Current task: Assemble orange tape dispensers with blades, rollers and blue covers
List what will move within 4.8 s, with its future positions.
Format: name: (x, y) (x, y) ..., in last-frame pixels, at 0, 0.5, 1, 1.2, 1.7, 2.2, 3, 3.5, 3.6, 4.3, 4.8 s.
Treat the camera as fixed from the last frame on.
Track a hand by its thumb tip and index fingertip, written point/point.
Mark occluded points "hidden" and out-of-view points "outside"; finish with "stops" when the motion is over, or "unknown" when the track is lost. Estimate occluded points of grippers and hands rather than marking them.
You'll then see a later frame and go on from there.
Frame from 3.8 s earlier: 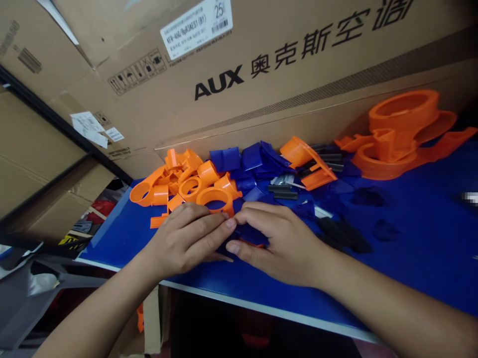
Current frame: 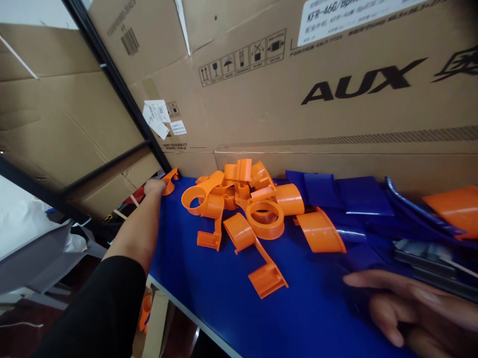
orange tape dispenser frame: (457, 210) (457, 210) (457, 210) (457, 210) (457, 210) (457, 210) (457, 210) outside outside (463, 235) hidden

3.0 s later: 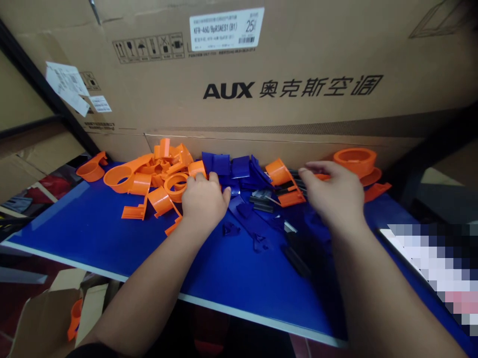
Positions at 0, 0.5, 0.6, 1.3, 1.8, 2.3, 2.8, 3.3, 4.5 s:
orange tape dispenser frame: (282, 178) (283, 174) (288, 170) (259, 175) (337, 146) (328, 151) (335, 148) (325, 149) (273, 175)
serrated metal blade: (290, 227) (290, 227) (290, 227) (290, 227) (290, 227) (282, 207) (275, 187) (268, 168) (239, 201)
left hand: (228, 186)/(214, 179) (237, 181)/(228, 177) (237, 181)/(231, 175) (282, 213)/(283, 204) (277, 210)/(278, 207) (290, 217)/(294, 222) (287, 219)/(290, 224) (264, 165)/(268, 170) (237, 196)/(232, 193)
right hand: (300, 169)/(301, 166) (292, 183)/(297, 188) (298, 181)/(301, 186) (266, 187)/(267, 190) (326, 168)/(338, 158) (320, 166)/(330, 163) (324, 167)/(335, 160) (311, 171)/(321, 162) (270, 187)/(273, 179)

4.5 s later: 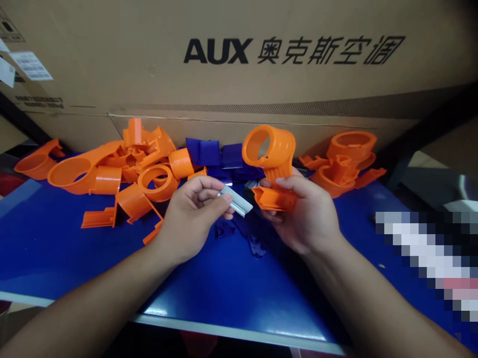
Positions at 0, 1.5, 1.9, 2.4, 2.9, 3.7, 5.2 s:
serrated metal blade: (236, 201) (236, 209) (229, 202) (242, 199) (220, 202) (252, 211) (254, 218)
left hand: (233, 194)/(226, 189) (243, 204)/(239, 201) (238, 202)/(231, 196) (233, 207)/(244, 206) (228, 206)/(218, 170) (235, 214)/(249, 213) (242, 221)/(250, 221)

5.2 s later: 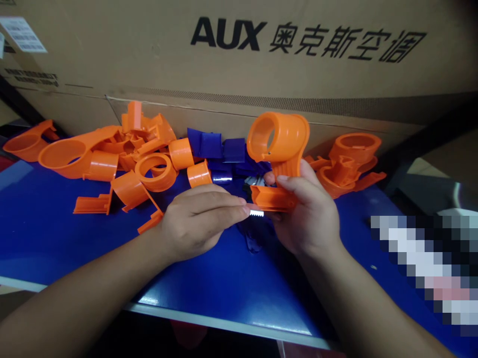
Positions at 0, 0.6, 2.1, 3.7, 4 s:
orange tape dispenser frame: (279, 156) (280, 155) (284, 158) (370, 131) (342, 135)
serrated metal blade: (255, 212) (253, 210) (260, 203) (328, 179) (307, 183)
left hand: (242, 214)/(251, 214) (240, 210)/(249, 215) (251, 225)/(255, 185) (263, 199)/(255, 198) (258, 191)/(258, 186)
right hand: (275, 176)/(278, 162) (275, 176)/(278, 162) (283, 171)/(283, 165) (362, 146)/(370, 144) (339, 146)/(336, 148)

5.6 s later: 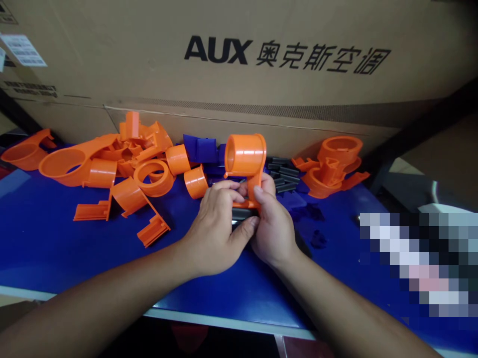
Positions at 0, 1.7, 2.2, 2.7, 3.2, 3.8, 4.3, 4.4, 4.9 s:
orange tape dispenser frame: (246, 167) hidden (275, 155) (256, 164) (244, 168) (236, 174) (231, 175) stops
serrated metal blade: (236, 222) hidden (274, 204) (263, 212) (259, 217) (253, 221) (251, 225) (251, 225) (253, 228)
black roller: (242, 214) hidden (279, 195) (265, 202) (262, 206) (255, 211) (251, 214) (250, 216) (251, 219)
small blue end plate: hidden hidden (224, 177) (234, 191) (231, 195) (238, 208) (231, 211) (231, 211) (235, 217)
left hand: (253, 218)/(248, 198) (285, 202)/(284, 202) (223, 185)/(230, 155) (228, 211)/(241, 185) (223, 210)/(249, 203) (239, 226)/(246, 212) (243, 224)/(238, 197) (242, 226)/(240, 199) (243, 223)/(240, 208)

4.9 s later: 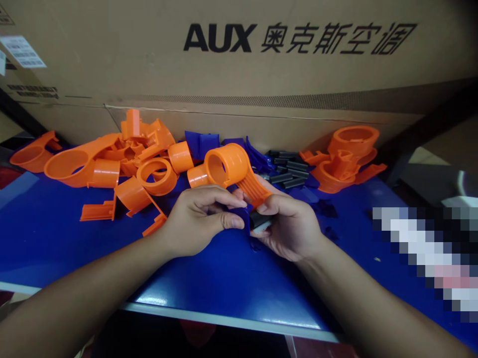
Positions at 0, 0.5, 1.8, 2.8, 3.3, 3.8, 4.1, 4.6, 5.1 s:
orange tape dispenser frame: (234, 172) (238, 171) (237, 170) (251, 167) (363, 133) (345, 136) (331, 130) (244, 154) (245, 172)
serrated metal blade: (261, 228) (263, 224) (259, 234) hidden hidden hidden hidden hidden (278, 201)
blue plastic cover: hidden hidden hidden hidden hidden hidden (278, 62) (217, 187) (216, 190)
left hand: (250, 223)/(247, 207) (249, 215)/(243, 203) (265, 232)/(260, 210) (247, 220)/(251, 190) (263, 166)/(256, 155) (264, 164)/(266, 163) (264, 77)/(257, 80) (237, 196)/(233, 154) (221, 203)/(235, 136)
right hand: (259, 210)/(249, 186) (261, 206)/(250, 181) (258, 215)/(250, 183) (252, 179)/(238, 177) (321, 154)/(333, 156) (315, 159)/(327, 157) (301, 167)/(317, 153) (248, 185)/(249, 174) (244, 202)/(267, 161)

